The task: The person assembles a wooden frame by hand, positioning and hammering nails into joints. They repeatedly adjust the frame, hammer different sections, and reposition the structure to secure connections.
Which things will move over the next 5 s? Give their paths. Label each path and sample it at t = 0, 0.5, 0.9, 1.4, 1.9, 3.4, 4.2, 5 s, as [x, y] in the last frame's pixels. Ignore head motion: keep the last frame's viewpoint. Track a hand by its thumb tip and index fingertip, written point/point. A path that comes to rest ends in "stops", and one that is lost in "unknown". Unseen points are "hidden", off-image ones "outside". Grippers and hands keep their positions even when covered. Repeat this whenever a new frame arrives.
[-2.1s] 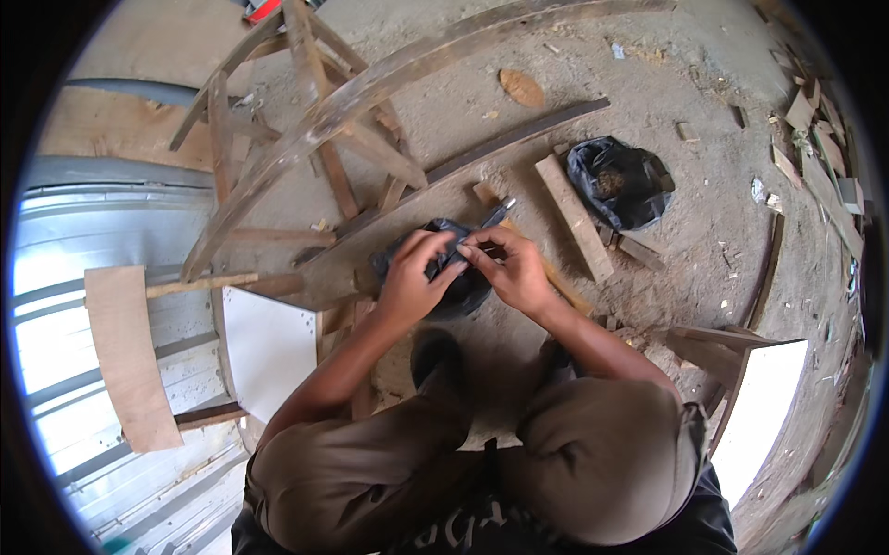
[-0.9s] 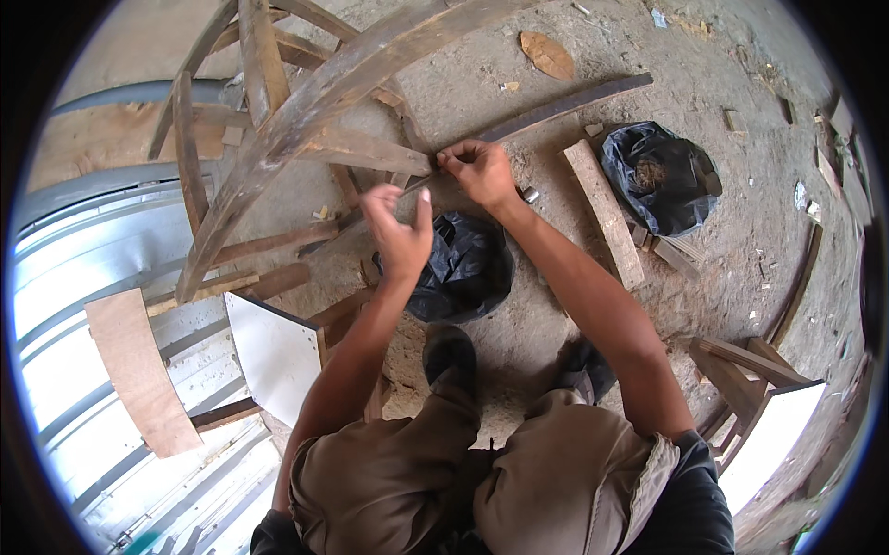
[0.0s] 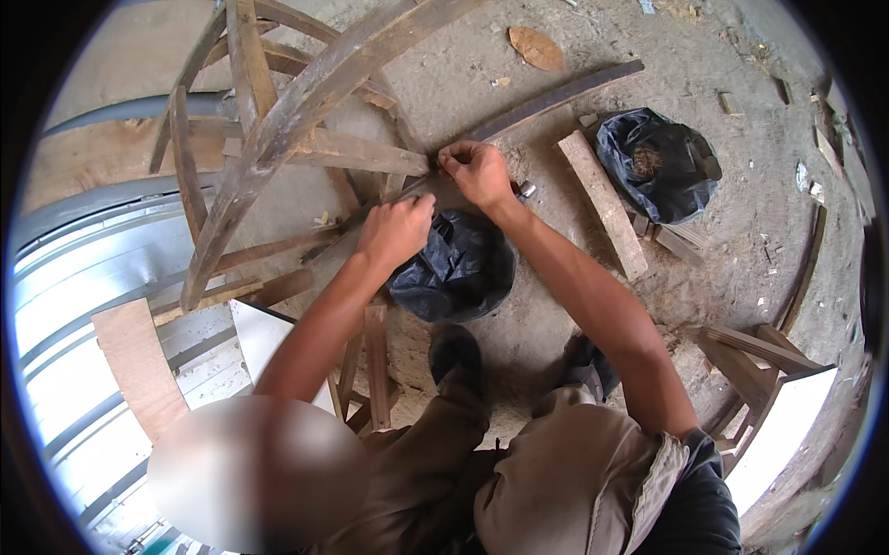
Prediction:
claw hammer with wooden handle: [528, 191] [528, 191] [528, 191] [528, 191] [528, 191] [528, 191] [489, 175] [483, 169]
left hand: [429, 214]/[427, 203] [441, 185]/[444, 182] [435, 174]/[438, 171] [431, 167]/[439, 164] [435, 166]/[444, 154] [433, 158]/[433, 160] [442, 158]/[443, 176] [441, 160]/[444, 165]
right hand: [444, 157]/[443, 157] [441, 158]/[441, 158] [443, 153]/[442, 153] [444, 158]/[443, 162] [445, 155]/[448, 154] [526, 184]/[545, 155] [499, 192]/[499, 200] [488, 180]/[493, 189]

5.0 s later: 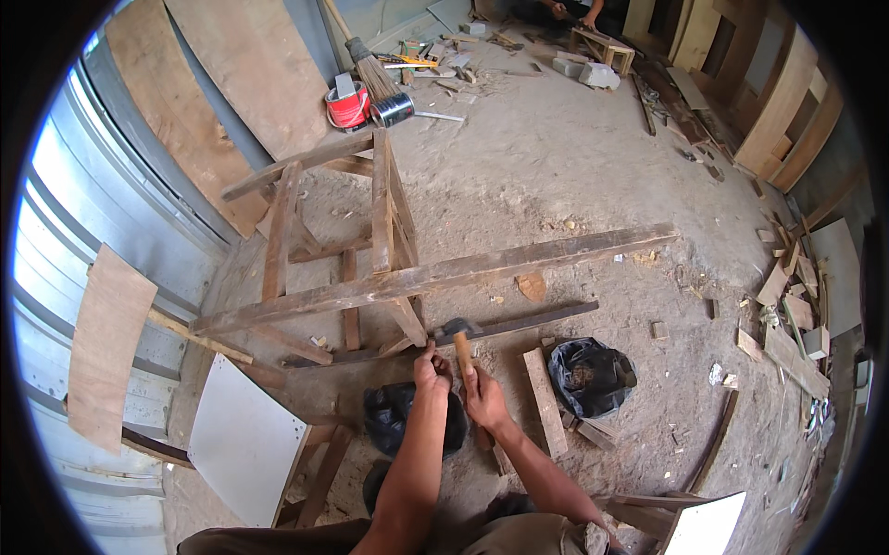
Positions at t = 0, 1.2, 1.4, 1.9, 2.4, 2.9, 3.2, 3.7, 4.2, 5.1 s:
claw hammer with wooden handle: [465, 358] [465, 355] [476, 348] [465, 359] [471, 352] [463, 346] [483, 334] [456, 357] [464, 351] [450, 362]
left hand: [429, 340]/[430, 345] [429, 338]/[429, 345] [421, 338]/[425, 341] [381, 225]/[360, 234] [391, 234]/[363, 287] stops
right hand: [469, 366]/[467, 374] [471, 366]/[470, 378] [472, 362]/[465, 375] [461, 374]/[455, 387] [469, 366]/[461, 380] [462, 362]/[464, 372] [483, 349]/[473, 364] [459, 372]/[466, 380] [460, 375]/[467, 381] [452, 382]/[461, 385]

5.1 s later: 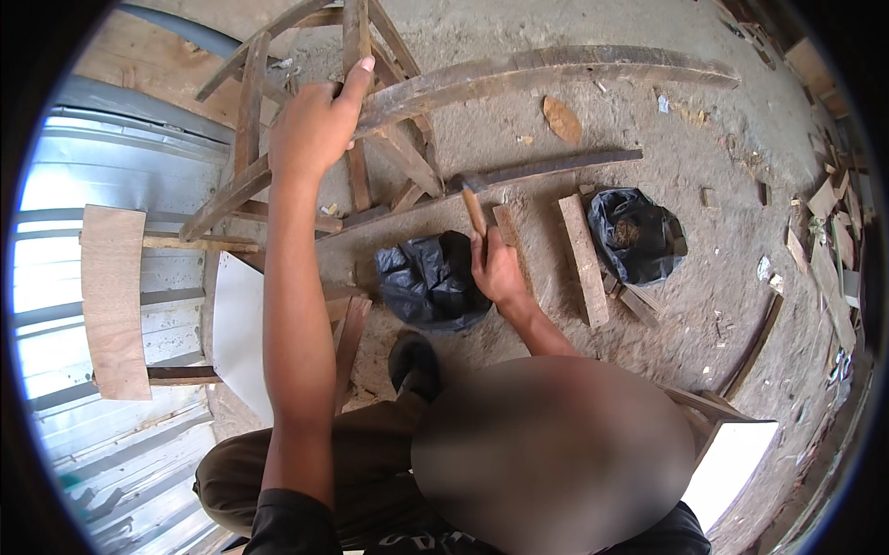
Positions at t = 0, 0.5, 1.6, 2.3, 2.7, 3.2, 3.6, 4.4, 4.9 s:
claw hammer with wooden handle: [475, 215] [500, 205] [472, 214] [490, 209] [487, 207] [478, 223] [472, 219] [480, 206] [473, 212]

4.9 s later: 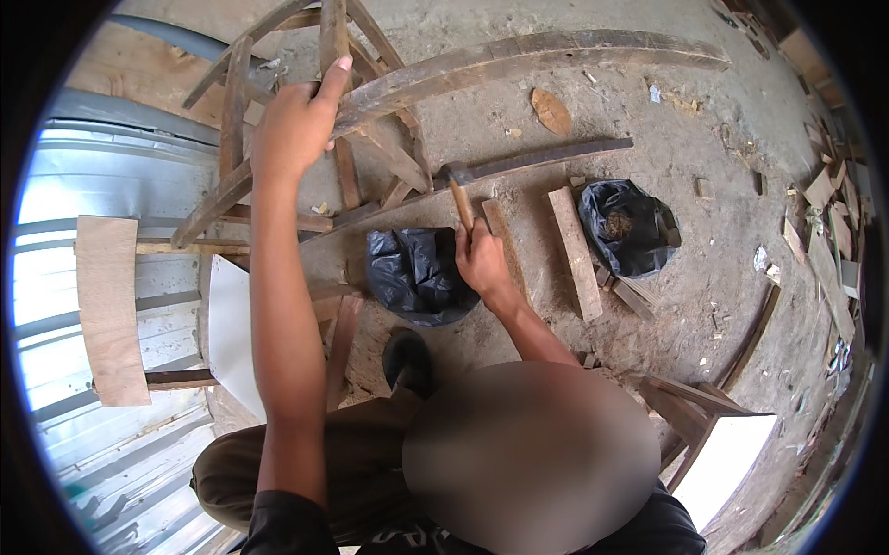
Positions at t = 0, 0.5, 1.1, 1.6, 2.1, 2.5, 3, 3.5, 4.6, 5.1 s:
wooden chair frame: [340, 114] [345, 112] [344, 110] [341, 114] [336, 114] [344, 108] [340, 117] [322, 118] [322, 58] [293, 73]
claw hammer with wooden handle: [464, 205] [460, 215] [457, 211] [465, 201] [459, 202] [455, 209] [476, 260] [491, 275] stops
left hand: [346, 58]/[329, 125] [349, 60]/[330, 125] [350, 60]/[328, 124] [346, 63]/[324, 128] [343, 55]/[323, 119] [350, 59]/[328, 123] [382, 128]/[337, 114] [379, 109]/[327, 99] outside outside
right hand: [457, 225]/[469, 230] [454, 234]/[466, 242] [453, 234]/[465, 243] [453, 225]/[465, 233] [454, 220]/[463, 230] [455, 224]/[463, 234] [487, 276]/[507, 268] [501, 174]/[498, 150] [475, 70]/[474, 36] [486, 112]/[481, 76]

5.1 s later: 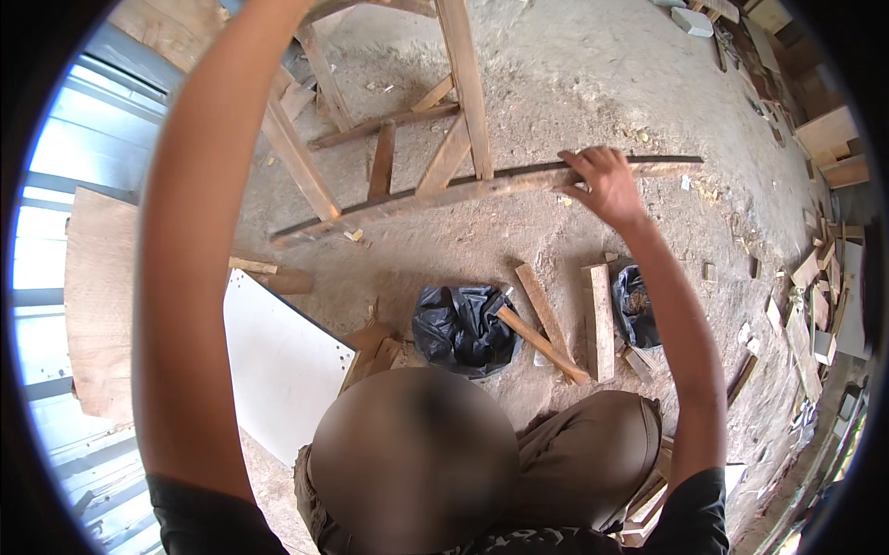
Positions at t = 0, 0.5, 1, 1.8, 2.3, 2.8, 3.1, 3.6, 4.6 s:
wooden chair frame: [389, 90] [426, 135] [435, 156] [425, 161] [421, 161] [424, 162] [428, 162] [430, 156] [450, 135]
claw hammer with wooden handle: [533, 339] [527, 327] [621, 324] [651, 255] [844, 204] [684, 224] [653, 239] hidden [568, 349]
left hand: outside [491, 151]/[446, 96] [473, 207]/[434, 167] [475, 198]/[443, 175] [455, 194]/[443, 174] [471, 210]/[448, 180] [478, 204]/[448, 178] [481, 205]/[449, 178] [454, 88]/[429, 33]
right hand: [560, 185]/[565, 150] [547, 348]/[552, 325] [627, 347]/[635, 320] [653, 310]/[652, 321] [793, 277]/[751, 268] [666, 292]/[661, 307] [652, 291]/[650, 312] [780, 365]/[733, 308] [590, 372]/[600, 360]

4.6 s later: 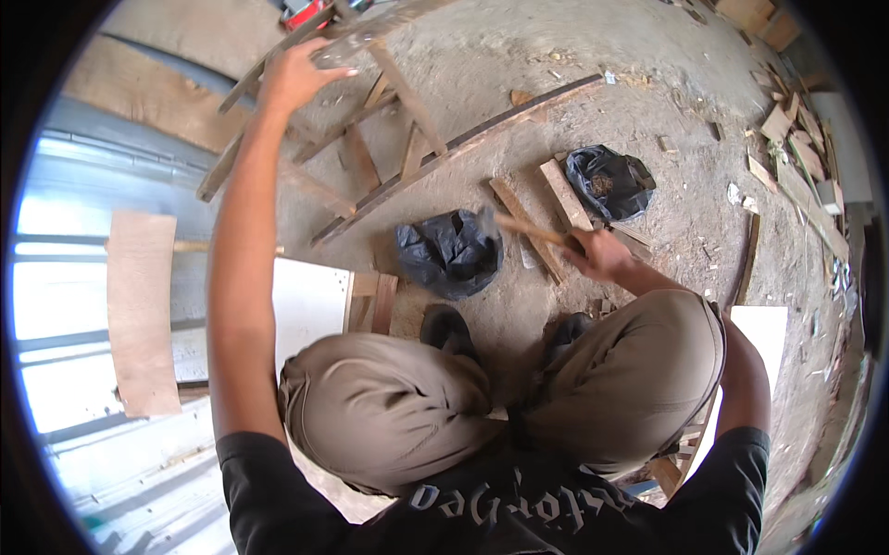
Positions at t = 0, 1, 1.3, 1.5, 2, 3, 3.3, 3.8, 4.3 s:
wooden chair frame: [368, 104] [325, 94] [330, 94] [332, 84] [337, 104] [380, 135] [386, 167] [381, 167] [383, 158]
claw hammer with wooden handle: [528, 229] [539, 252] [536, 251] [544, 247] [563, 240] [572, 247] stops
left hand: [355, 71]/[329, 46] [329, 25]/[276, 3] [302, 39]/[272, 12] [306, 37]/[297, 12] [340, 104]/[330, 75] [434, 67]/[418, 67] [455, 97]/[426, 95] [447, 91]/[421, 89] [442, 82]/[419, 81]
right hand: [566, 252]/[576, 242] [564, 275]/[572, 264] [560, 275]/[568, 263] [567, 271]/[575, 261] [578, 269]/[587, 272] [584, 277]/[590, 279] [583, 276]/[590, 275] [582, 282]/[589, 282] [581, 282]/[587, 285]

